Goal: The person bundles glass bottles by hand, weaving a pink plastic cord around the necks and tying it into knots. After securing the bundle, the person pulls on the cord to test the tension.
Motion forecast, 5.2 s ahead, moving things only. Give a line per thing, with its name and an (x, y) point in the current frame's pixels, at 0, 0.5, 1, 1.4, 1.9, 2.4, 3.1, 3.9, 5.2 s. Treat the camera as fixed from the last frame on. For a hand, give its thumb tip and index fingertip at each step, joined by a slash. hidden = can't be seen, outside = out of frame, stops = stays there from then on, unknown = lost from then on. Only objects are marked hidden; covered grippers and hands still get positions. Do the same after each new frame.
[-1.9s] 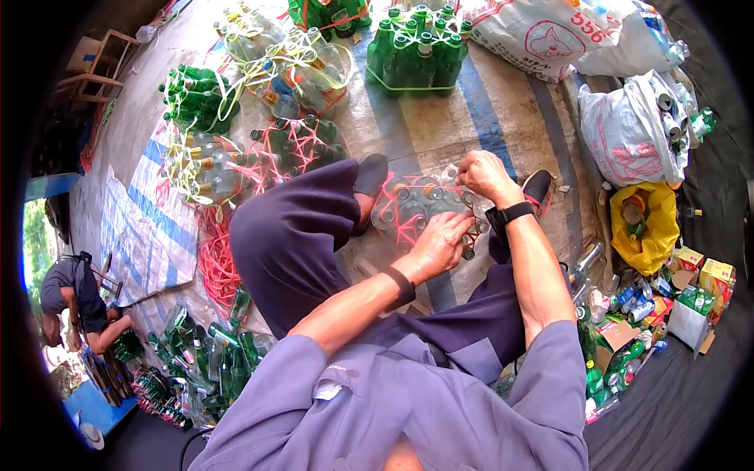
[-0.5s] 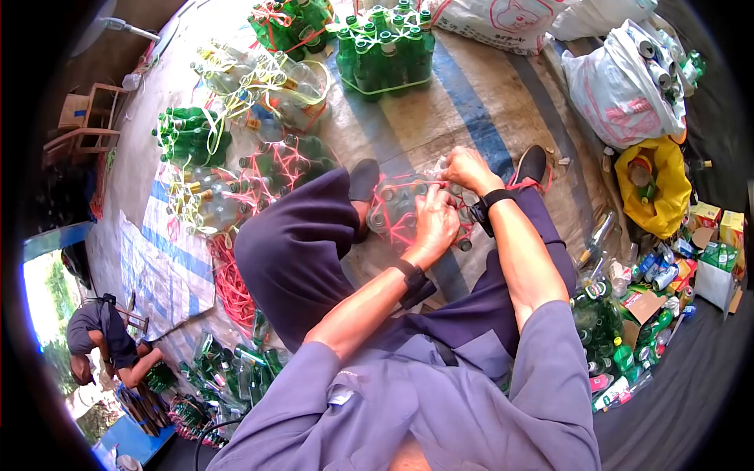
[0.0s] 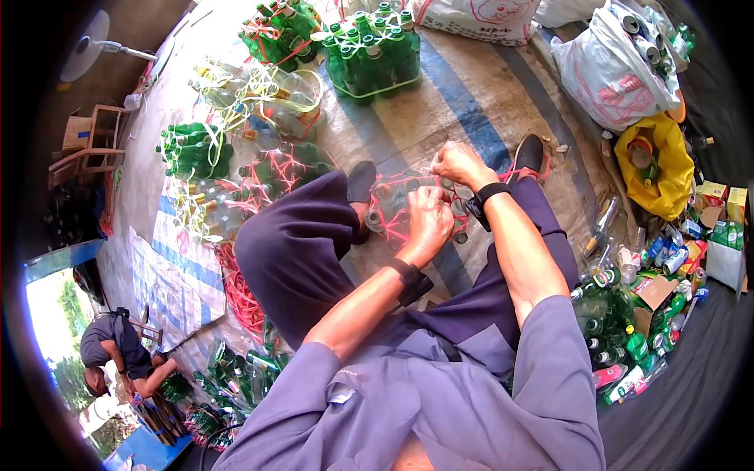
pink plastic cord: (431, 184) (435, 193) (438, 191) (439, 193) (439, 203) (437, 205) (436, 205) (436, 196) (438, 207)
left hand: (443, 203)/(446, 197) (432, 200)/(430, 196) (434, 201)/(429, 196) (437, 207)/(433, 203) (441, 216)/(437, 213) (440, 218)/(437, 215) (434, 223)/(433, 216) (441, 222)/(442, 206) (431, 208)/(435, 199)
right hand: (434, 168)/(444, 163) (433, 166)/(447, 161) (465, 167)/(465, 164) (471, 144)/(480, 143) (450, 198)/(454, 195) (449, 201)/(454, 195) (452, 200)/(454, 194) (450, 198)/(452, 193) (435, 233)/(442, 236)

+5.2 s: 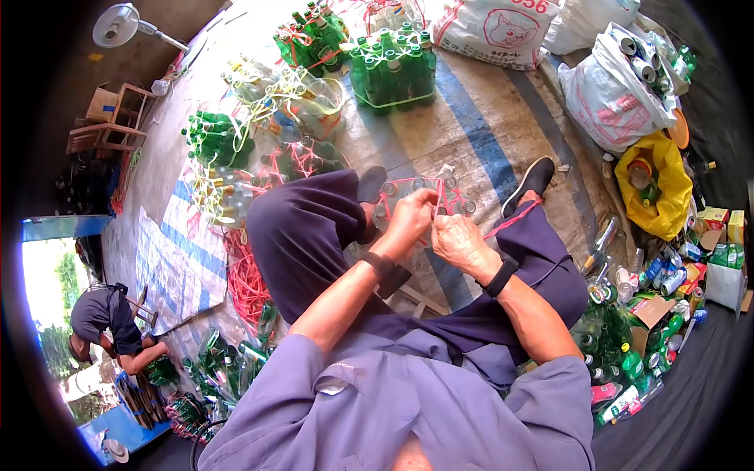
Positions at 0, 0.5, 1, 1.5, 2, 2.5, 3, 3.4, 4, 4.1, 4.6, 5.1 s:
pink plastic cord: (439, 203) (440, 214) (428, 206) (405, 198) (396, 199) (394, 193) (395, 194) (389, 188) (385, 188) (379, 195) (386, 210) (393, 213)
left hand: (433, 203)/(437, 197) (427, 187)/(433, 180) (412, 177)/(420, 166) (416, 145)/(428, 137) (417, 137)/(430, 137) (415, 130)/(427, 128) (416, 124)/(427, 120) (403, 117)/(416, 105) (389, 121)/(398, 104) (384, 129)/(394, 111) (371, 163)/(377, 144) (372, 187)/(378, 171)
right hand: (435, 224)/(441, 229) (415, 265)/(421, 263) (444, 209)/(450, 211) (437, 220)/(439, 168) (436, 220)/(436, 172) (435, 219)/(438, 173) (435, 218)/(427, 175) (441, 212)/(432, 179) (438, 212)/(431, 181) (438, 211)/(430, 181) (437, 208)/(430, 183) (440, 215)/(431, 186)

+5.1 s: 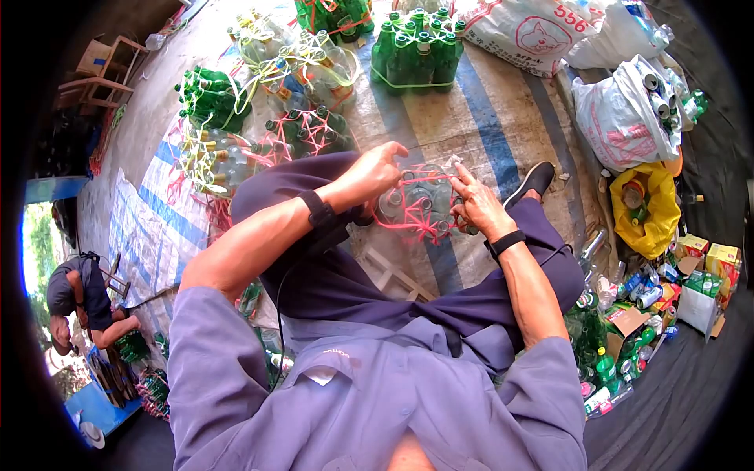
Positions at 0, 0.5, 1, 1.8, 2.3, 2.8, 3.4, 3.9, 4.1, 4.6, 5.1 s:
pink plastic cord: (417, 203) (421, 201) (419, 201) (423, 192) (419, 195) (420, 184) (418, 183) (420, 187) (422, 186) (425, 188) (428, 191)
left hand: (400, 172)/(405, 156) (395, 204)/(404, 190) (391, 182)/(392, 173) (408, 141)/(416, 131) (415, 159)/(420, 151) (413, 168)/(413, 166) (406, 162)/(410, 161) (410, 162)/(407, 154) (406, 159)/(402, 151) (401, 166)/(393, 160) (405, 168)/(395, 162)
right hand: (457, 209)/(452, 178) (457, 210)/(454, 185) (456, 207)/(445, 170) (454, 205)/(441, 174) (431, 200)/(426, 182) (423, 190)/(423, 166) (427, 194)/(429, 186) (431, 203)/(438, 200) (430, 195)/(439, 199) (442, 184)/(446, 197) (444, 186)/(450, 182)

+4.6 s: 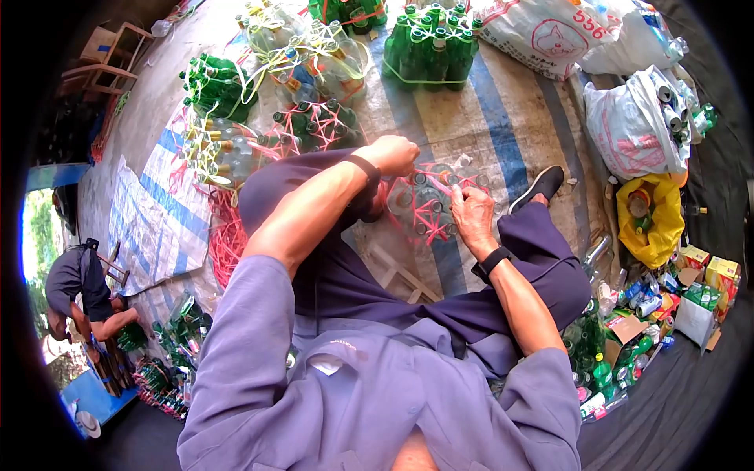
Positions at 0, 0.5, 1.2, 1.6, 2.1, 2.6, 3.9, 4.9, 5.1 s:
pink plastic cord: (436, 188) (439, 191) (438, 192) (438, 192) (439, 192) (440, 194) (435, 188) (429, 201) (427, 202)
left hand: (412, 164)/(404, 158) (416, 166)/(406, 160) (422, 161)/(421, 158) (429, 160)/(429, 158) (435, 154)/(439, 157) (439, 151)/(443, 150) (441, 146)/(450, 143) (419, 184)/(420, 176) (413, 180)/(411, 172)
right hand: (454, 185)/(457, 199) (456, 188)/(462, 184) (449, 209)/(449, 206) (439, 216)/(441, 207) (431, 222)/(431, 212) (428, 228)/(429, 216) (432, 207)/(442, 164) (428, 206)/(435, 168) (428, 207)/(431, 173)

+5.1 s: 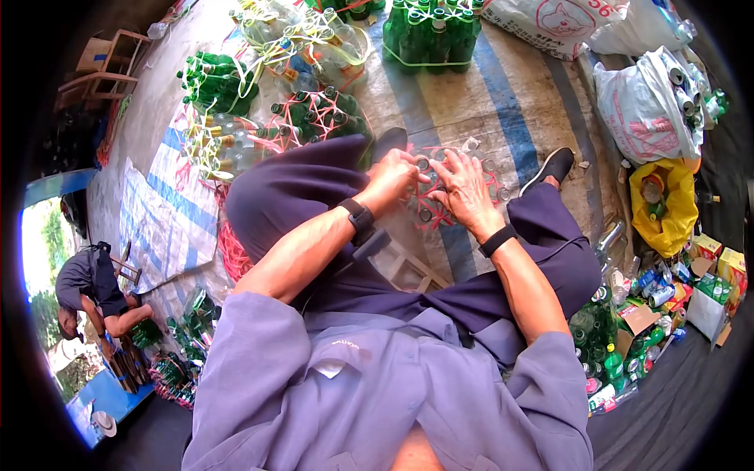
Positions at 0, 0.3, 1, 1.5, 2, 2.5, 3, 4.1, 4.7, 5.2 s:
pink plastic cord: (431, 188) (431, 188) (422, 184) (420, 183) (418, 183) (417, 182) (417, 178) stops
left hand: (416, 166)/(414, 158) (418, 165)/(417, 156) (395, 166)/(396, 164) (401, 165)/(398, 163) (402, 170)/(398, 170) (405, 170)/(400, 171) (408, 169)/(397, 172) (407, 169)/(404, 170) stops
right hand: (432, 193)/(433, 159) (433, 191)/(435, 159) (434, 191)/(435, 160) (434, 192)/(434, 159) (434, 190)/(434, 158) (434, 184)/(436, 159) (431, 184)/(437, 177) (401, 190)/(413, 179) stops

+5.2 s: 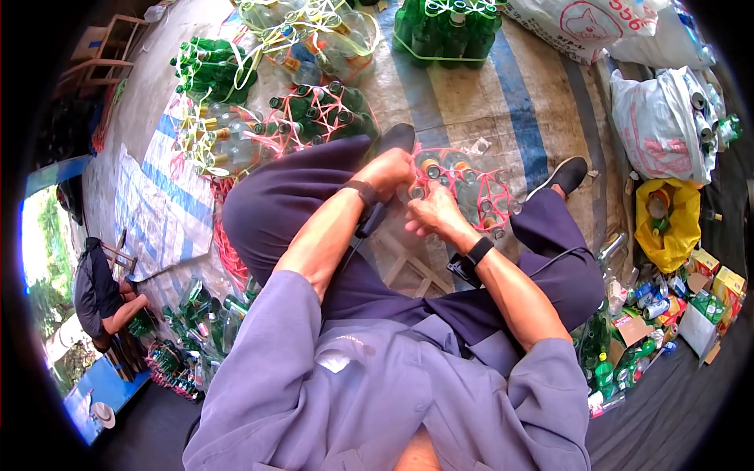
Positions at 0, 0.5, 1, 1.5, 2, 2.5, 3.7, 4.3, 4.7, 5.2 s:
right hand: (411, 198)/(416, 189) (411, 199)/(413, 190) (412, 200)/(414, 187) (422, 201)/(424, 212) (425, 198)/(424, 214) (426, 198)/(425, 213) (425, 199)/(426, 199) (428, 198)/(429, 207) (439, 187)/(448, 196) (453, 186)/(458, 197)

